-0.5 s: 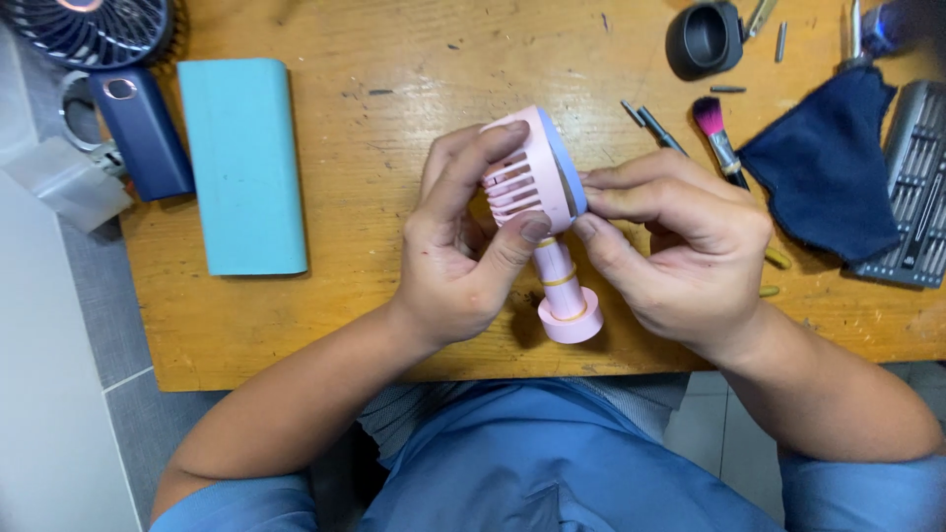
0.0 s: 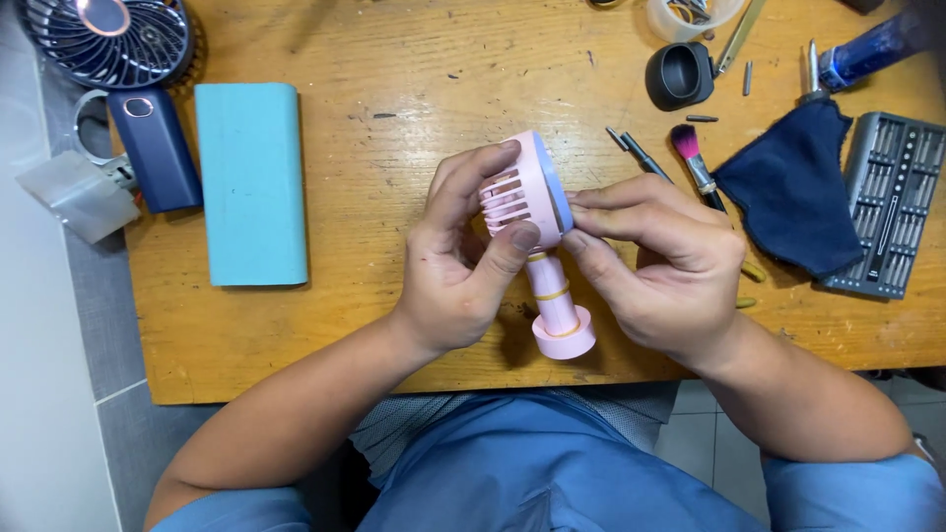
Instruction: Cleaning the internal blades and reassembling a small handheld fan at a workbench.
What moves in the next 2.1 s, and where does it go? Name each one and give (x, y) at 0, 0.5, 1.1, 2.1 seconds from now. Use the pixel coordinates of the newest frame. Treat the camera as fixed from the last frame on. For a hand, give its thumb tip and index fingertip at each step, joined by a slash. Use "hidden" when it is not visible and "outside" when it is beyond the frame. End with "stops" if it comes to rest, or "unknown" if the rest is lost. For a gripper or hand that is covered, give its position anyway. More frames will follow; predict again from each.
pink handheld fan with blue grille: (535, 225) (499, 237) (541, 236) (556, 237)
left hand: (532, 231)/(515, 151) (447, 177)/(500, 129) (476, 203)/(521, 123) (525, 246)/(529, 148)
right hand: (573, 245)/(573, 221) (574, 246)/(563, 220) (562, 260)/(609, 174) (595, 242)/(604, 163)

